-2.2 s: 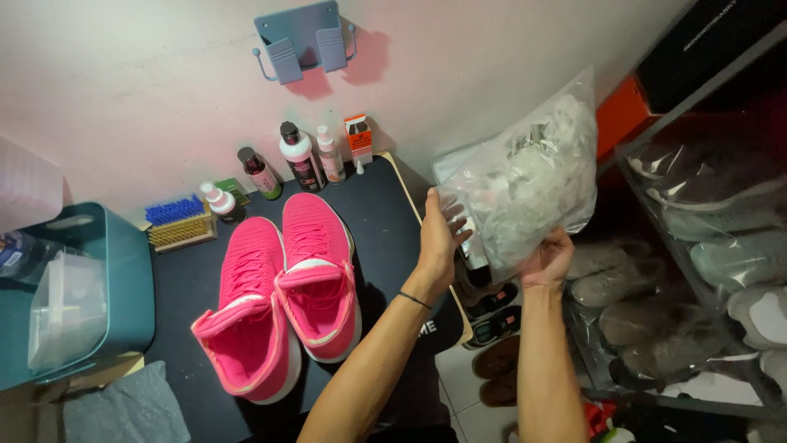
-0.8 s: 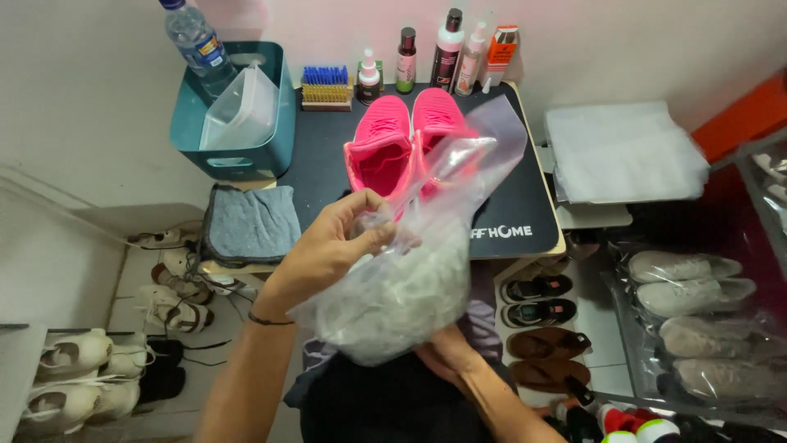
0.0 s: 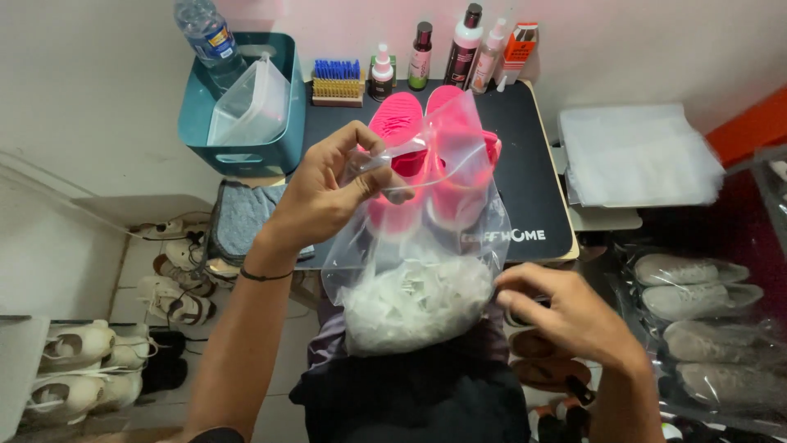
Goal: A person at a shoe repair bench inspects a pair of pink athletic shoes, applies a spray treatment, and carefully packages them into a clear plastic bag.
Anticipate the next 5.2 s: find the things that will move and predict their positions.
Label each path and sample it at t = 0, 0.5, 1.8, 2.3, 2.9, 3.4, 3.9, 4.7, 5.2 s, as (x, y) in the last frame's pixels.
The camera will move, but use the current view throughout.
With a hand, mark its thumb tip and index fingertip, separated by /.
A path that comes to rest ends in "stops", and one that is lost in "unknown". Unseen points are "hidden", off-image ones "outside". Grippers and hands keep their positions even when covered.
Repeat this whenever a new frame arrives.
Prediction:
clear zip bag of silica gel packets: (416, 252) (418, 243) (419, 207) (416, 198) (420, 210) (425, 215) (429, 212) (420, 217) (421, 224)
left hand: (394, 176)/(383, 166) (371, 158)/(362, 132) (420, 101)/(424, 124) (436, 119)/(420, 123) (456, 162)/(418, 163) (462, 156)/(442, 177) (462, 170)/(454, 180) stops
right hand: (503, 299)/(495, 293) (493, 238)/(486, 248) (522, 87)/(515, 119) (439, 123)/(453, 115) (464, 179)/(462, 184) (477, 172)/(484, 172) (485, 160)/(477, 169) (482, 164)/(465, 167) (483, 165)/(469, 172)

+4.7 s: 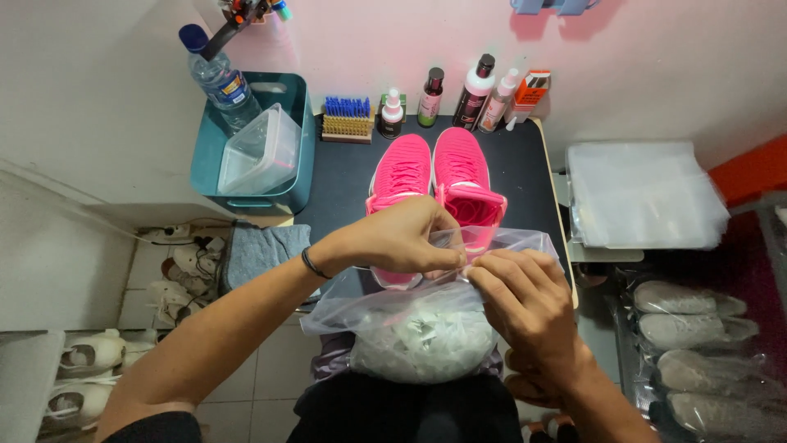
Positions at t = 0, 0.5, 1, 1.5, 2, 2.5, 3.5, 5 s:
left hand: (460, 265)/(453, 272) (465, 263)/(456, 269) (458, 265)/(452, 272) (465, 268)/(443, 272) (450, 270)/(414, 248) (437, 229)/(429, 228) (409, 263)/(403, 266) (398, 287)/(413, 259)
right hand: (484, 272)/(468, 271) (485, 267)/(472, 269) (484, 281)/(469, 269) (483, 270)/(464, 266) (489, 281)/(470, 276) (488, 309)/(485, 317) (485, 277)/(492, 276) (454, 229)/(462, 221)

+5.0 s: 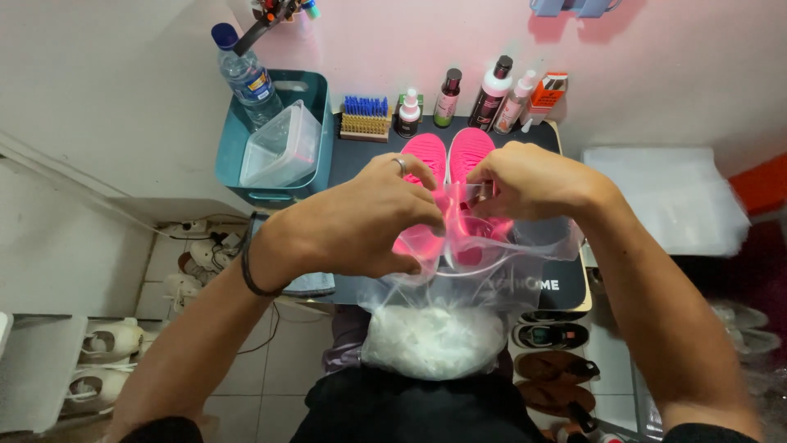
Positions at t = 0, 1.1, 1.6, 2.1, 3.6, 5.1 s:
clear zip bag of silica gel packets: (439, 302) (436, 306) (449, 296) (455, 295) (501, 323) (468, 380)
left hand: (417, 272)/(432, 246) (436, 297)/(435, 289) (464, 227)/(424, 251) (486, 234)/(481, 224) (466, 313)/(451, 313) (425, 305)/(434, 327)
right hand: (472, 221)/(479, 214) (435, 219)/(427, 191) (505, 202)/(494, 189) (530, 258)/(523, 254) (455, 294)/(459, 302) (430, 376)/(460, 394)

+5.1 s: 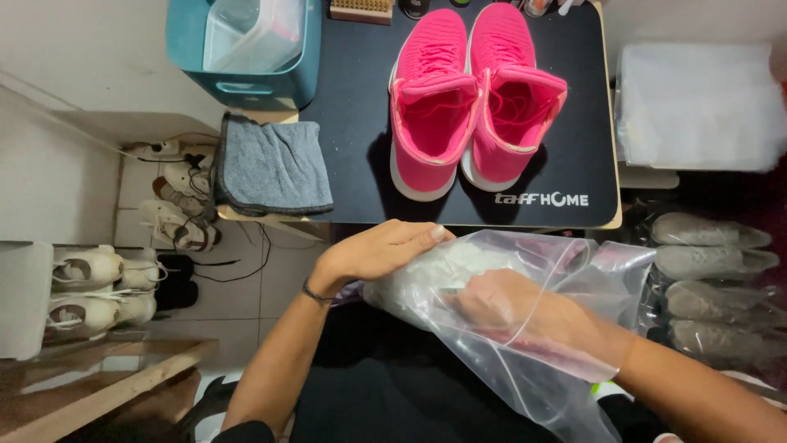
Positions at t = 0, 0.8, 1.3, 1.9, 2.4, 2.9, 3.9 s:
left hand: (449, 222)/(454, 250) (443, 230)/(455, 241) (445, 244)/(450, 258) (443, 239)/(448, 256) (437, 233)/(441, 243) (448, 227)/(457, 237) (430, 226)/(444, 225)
right hand: (445, 303)/(475, 321) (455, 302)/(436, 274) (475, 288)/(469, 277) (460, 301)/(466, 284) (441, 288)/(444, 282) (443, 298)/(436, 287) (466, 275)/(454, 273)

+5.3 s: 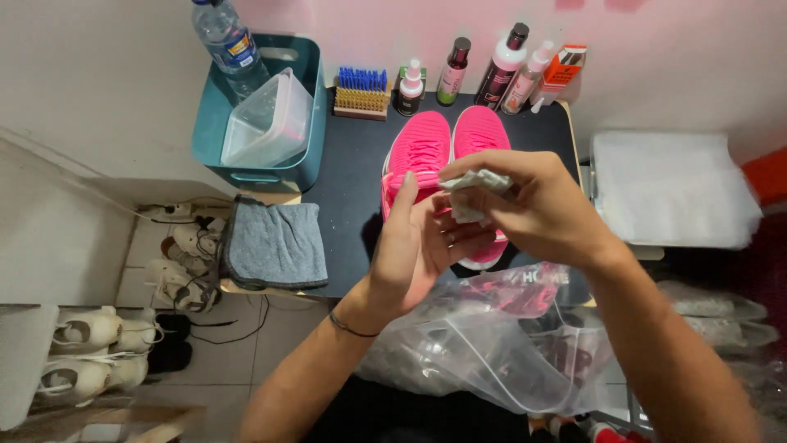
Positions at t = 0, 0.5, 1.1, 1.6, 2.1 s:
handful of silica gel packets: (473, 192) (460, 201) (459, 219) (469, 215) (460, 212)
left hand: (410, 173)/(481, 194) (444, 174)/(477, 178) (455, 189)/(477, 188) (470, 188)/(485, 186) (463, 185)/(477, 179)
right hand: (462, 197)/(443, 180) (463, 226)/(441, 175) (525, 168)/(514, 154) (502, 189)/(498, 195) (535, 165)/(532, 177)

